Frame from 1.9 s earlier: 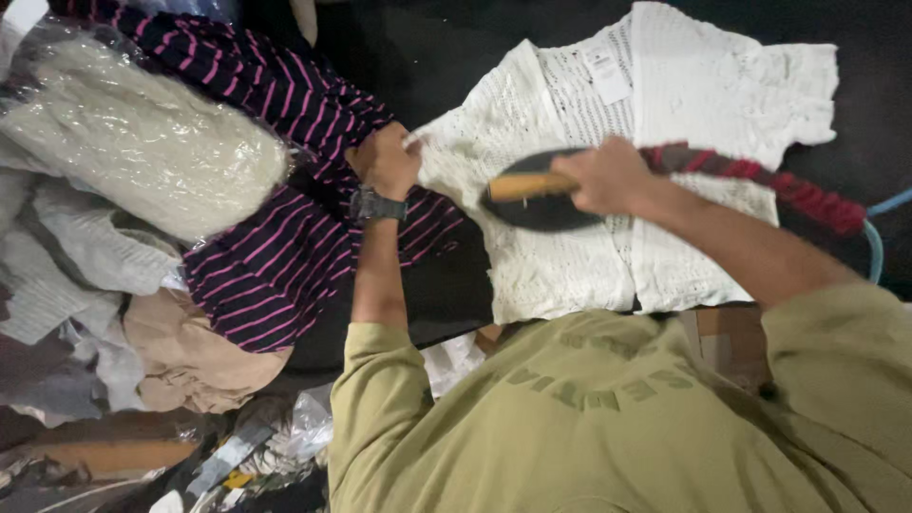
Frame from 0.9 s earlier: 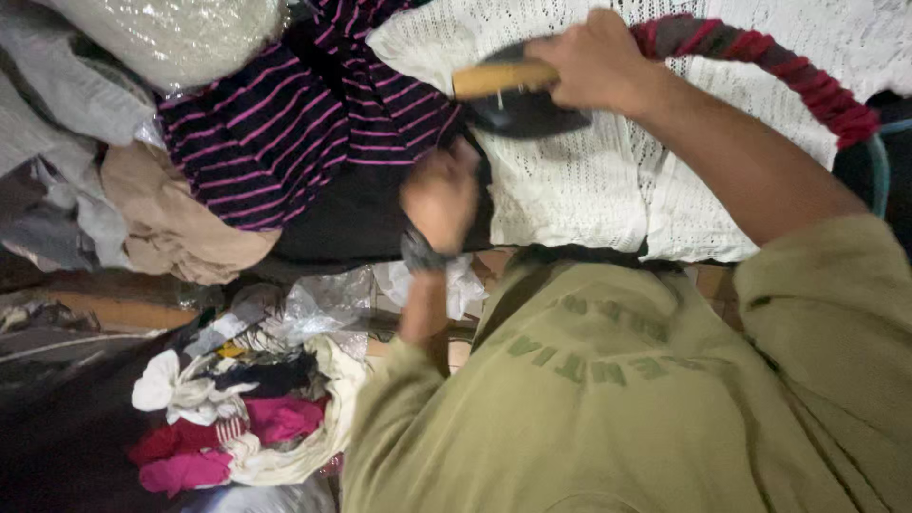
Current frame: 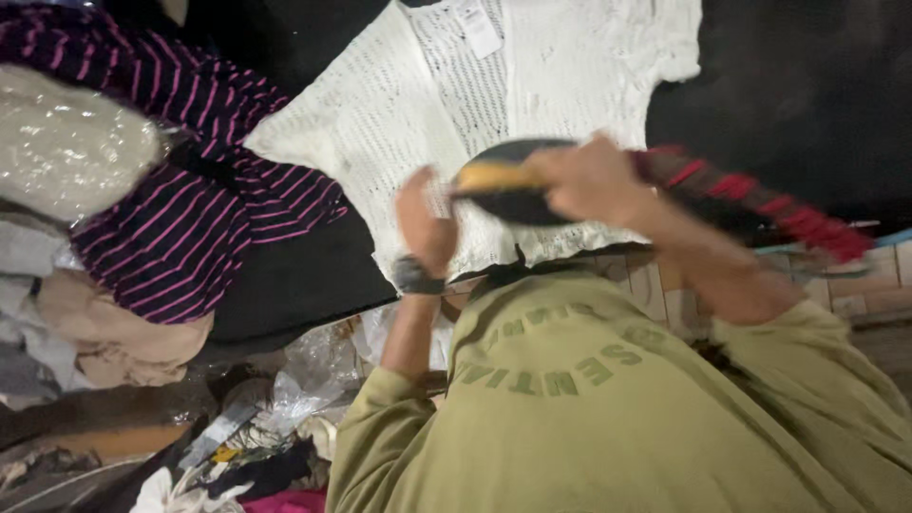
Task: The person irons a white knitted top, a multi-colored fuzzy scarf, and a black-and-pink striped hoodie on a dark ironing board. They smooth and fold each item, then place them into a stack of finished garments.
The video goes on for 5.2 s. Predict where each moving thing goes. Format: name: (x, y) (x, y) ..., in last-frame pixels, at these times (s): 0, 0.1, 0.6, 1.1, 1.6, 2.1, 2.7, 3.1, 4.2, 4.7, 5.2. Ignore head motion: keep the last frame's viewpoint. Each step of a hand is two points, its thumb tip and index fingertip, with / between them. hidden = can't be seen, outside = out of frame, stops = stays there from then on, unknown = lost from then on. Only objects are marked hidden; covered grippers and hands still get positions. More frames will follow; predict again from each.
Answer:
steam iron with wooden handle: (520, 182) (593, 159) (860, 62) (860, 62) (860, 62) (801, 48) (560, 4) (559, 139) (573, 56) (568, 63) (568, 63)
white knitted top: (484, 121) (484, 121) (484, 121) (525, 103) (495, 106) (477, 143) (469, 157) (477, 154) (503, 156) (502, 144) (503, 147)
left hand: (451, 179)/(434, 165) (524, 235)/(517, 197) (561, 131)/(558, 107) outside outside (538, 16)/(529, 22) (559, 121)/(551, 129) (432, 129)/(425, 117) (383, 88)/(378, 71) (382, 110)/(390, 88) (390, 113)/(389, 82)
right hand: (555, 196)/(531, 172) (614, 163)/(615, 145) (677, 96)/(707, 94) (561, 164)/(574, 132) (557, 182)/(552, 150) (815, 57)/(853, 29) outside (579, 127)/(575, 106) (580, 32)/outside (381, 86)/(391, 71) (406, 136)/(437, 144)

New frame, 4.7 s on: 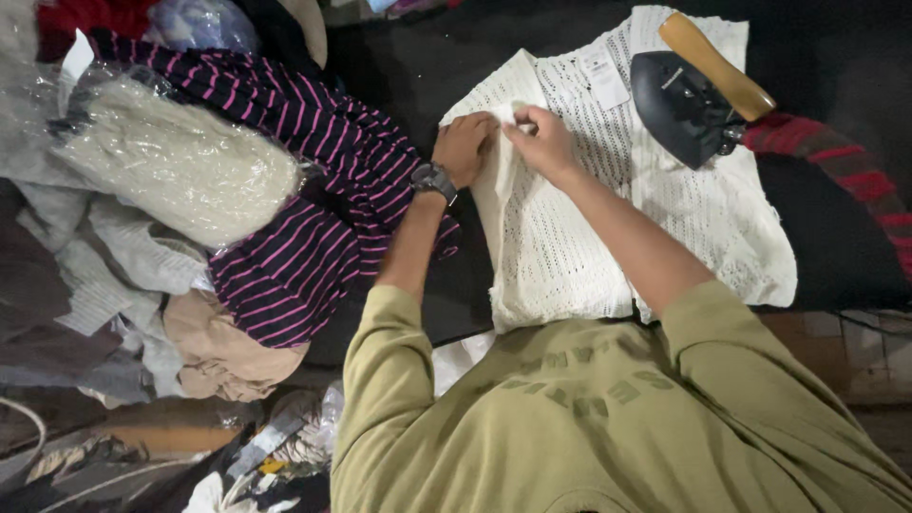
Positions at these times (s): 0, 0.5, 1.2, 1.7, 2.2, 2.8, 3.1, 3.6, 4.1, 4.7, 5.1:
steam iron with wooden handle: (691, 103) (691, 103) (683, 88) (528, 115) (535, 197) (842, 156) outside stops
white knitted top: (613, 178) (613, 181) (605, 175) (606, 185) (614, 206) (607, 193) (607, 193) (601, 125) (592, 113) (612, 172) (613, 179)
left hand: (486, 141)/(496, 121) (495, 145)/(496, 115) (516, 148)/(501, 115) (520, 280)/(503, 292) (511, 313)/(494, 303) (477, 298)/(486, 278) (488, 316)/(510, 286) (457, 147)/(460, 147) (448, 147)/(429, 152) (460, 242)/(450, 242) (469, 151)/(449, 157)
right hand: (497, 121)/(504, 105) (513, 168)/(541, 176) (684, 88)/(737, 57) (548, 104)/(554, 80) (565, 191)/(558, 184) (871, 157)/(909, 135) (801, 231)/(778, 213) (749, 60)/(742, 77) (731, 103)/(756, 97) (793, 159)/(799, 153) (749, 77)/(767, 72)

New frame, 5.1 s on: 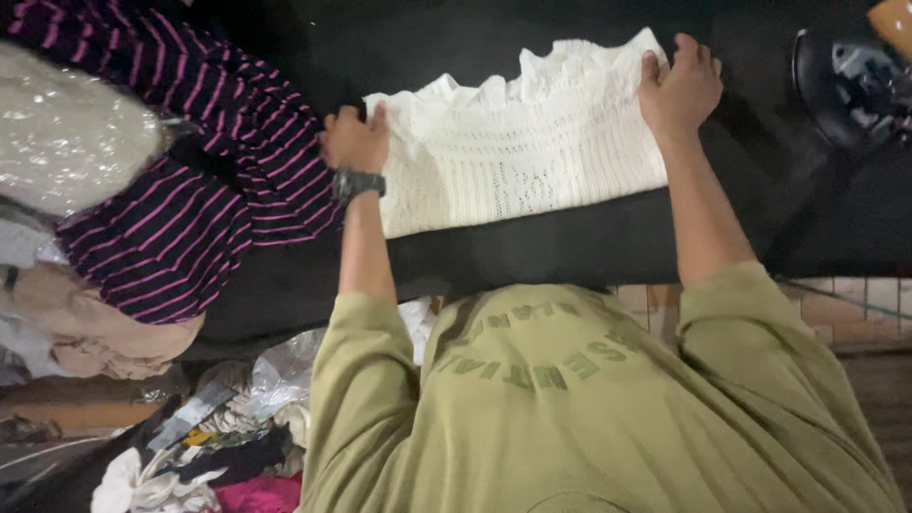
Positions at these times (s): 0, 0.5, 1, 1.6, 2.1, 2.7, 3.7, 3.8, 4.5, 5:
steam iron with wooden handle: (852, 83) (874, 83) (782, 66) (399, 138) (654, 64) (732, 108) (827, 56) (827, 56) (804, 54) (596, 58)
white knitted top: (520, 150) (522, 136) (521, 131) (529, 140) (519, 144) (518, 139) (550, 29) (536, 93) (546, 138) (519, 150)
left hand: (376, 110)/(354, 116) (362, 123)/(338, 114) (395, 218)/(388, 218) (390, 227)/(395, 227) (389, 229)/(393, 229) (386, 229)/(390, 232) (408, 155)/(414, 123) (424, 181)/(432, 155) (399, 107)/(375, 101) (384, 123)/(356, 108)
right hand: (651, 51)/(667, 47) (769, 33)/(805, 16) (777, 87)/(815, 68) (405, 130)/(392, 101) (652, 46)/outside (741, 114)/(780, 72) outside (700, 64)/(709, 31) (808, 45)/(834, 44) (606, 45)/(613, 24)

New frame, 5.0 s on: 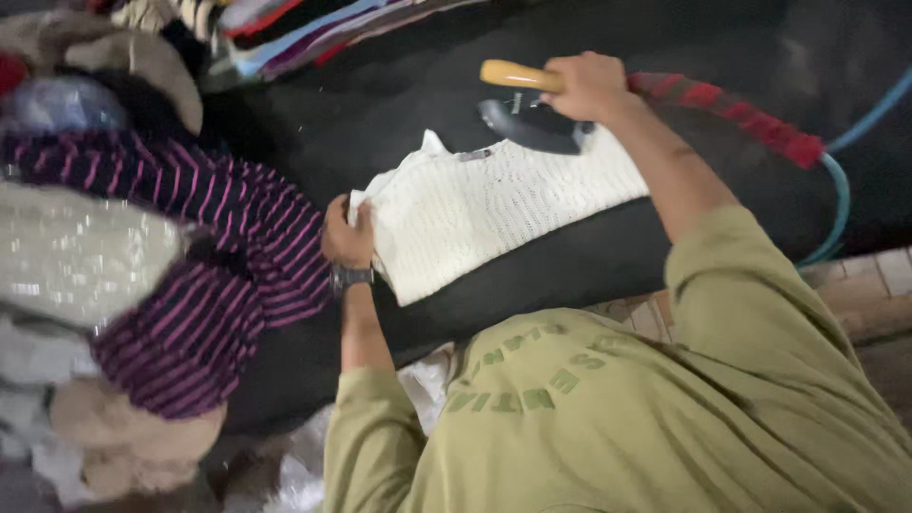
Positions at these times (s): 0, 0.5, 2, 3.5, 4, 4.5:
steam iron with wooden handle: (536, 114) (636, 111) (449, 285) (755, 16) hidden hidden
white knitted top: (492, 202) (491, 200) (505, 179) outside outside hidden
left hand: (369, 202)/(343, 194) (355, 194)/(342, 204) (321, 258)/(313, 260) outside (109, 20)/(27, 9) (66, 226)/(32, 236)
right hand: (544, 103)/(546, 86) (633, 102)/(642, 79) (475, 275)/(457, 259) outside outside (563, 166)/(572, 159)

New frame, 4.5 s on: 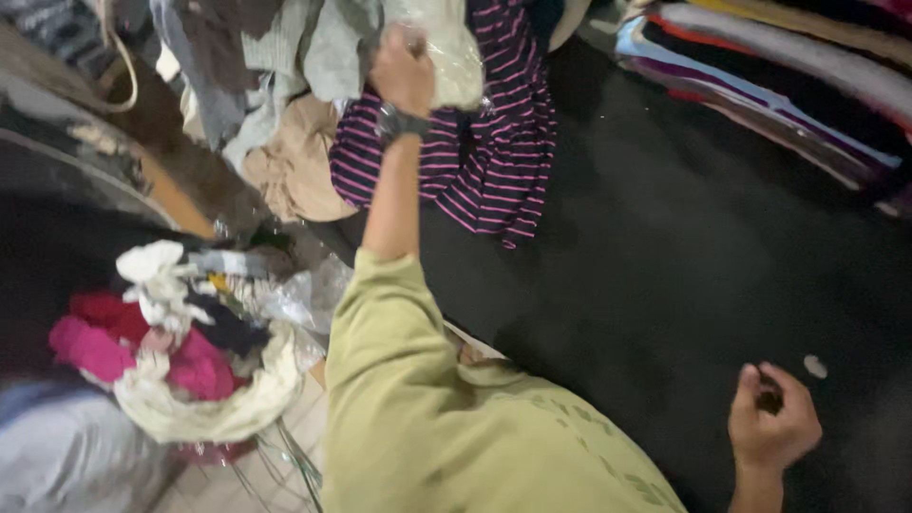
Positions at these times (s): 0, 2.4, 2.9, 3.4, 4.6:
fuzzy white, brown and black sweater: (439, 50) (602, 263) (631, 280) (633, 331) (635, 381)
clear plastic bag: (435, 50) hidden (376, 182) hidden hidden
right hand: (750, 374)/(764, 378) (581, 268)/(562, 252) (753, 309)/(769, 296) (722, 351)/(738, 344) (732, 492)/(745, 478)

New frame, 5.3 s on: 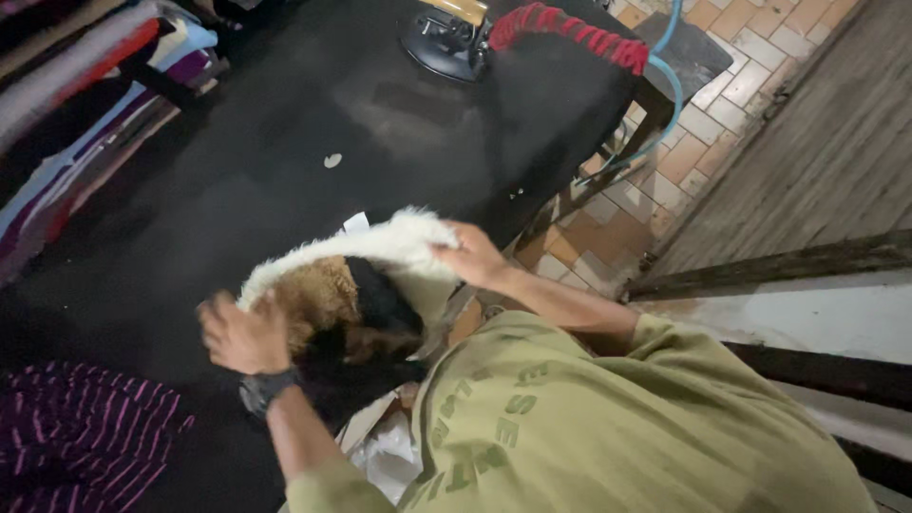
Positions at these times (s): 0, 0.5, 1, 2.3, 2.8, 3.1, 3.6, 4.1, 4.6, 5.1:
fuzzy white, brown and black sweater: (349, 299) (319, 348) (296, 251) (287, 281) (280, 244) (301, 233) (322, 257) (329, 246) (300, 258) (305, 258)
left hand: (279, 295)/(226, 300) (204, 438)/(175, 436) (102, 312)/(44, 330) (49, 506)/outside (61, 352)/outside (300, 335)/(286, 347) (325, 397)/(311, 391) (245, 366)/(243, 364) (184, 278)/(200, 271) (207, 285)/(171, 290)
right hand: (432, 249)/(422, 235) (469, 209)/(467, 192) (319, 125)/(325, 108) (454, 82)/(447, 72) (395, 76)/(405, 67) (422, 228)/(427, 217) (468, 226)/(475, 213) outside (306, 131)/(305, 129) (332, 120)/(320, 114)

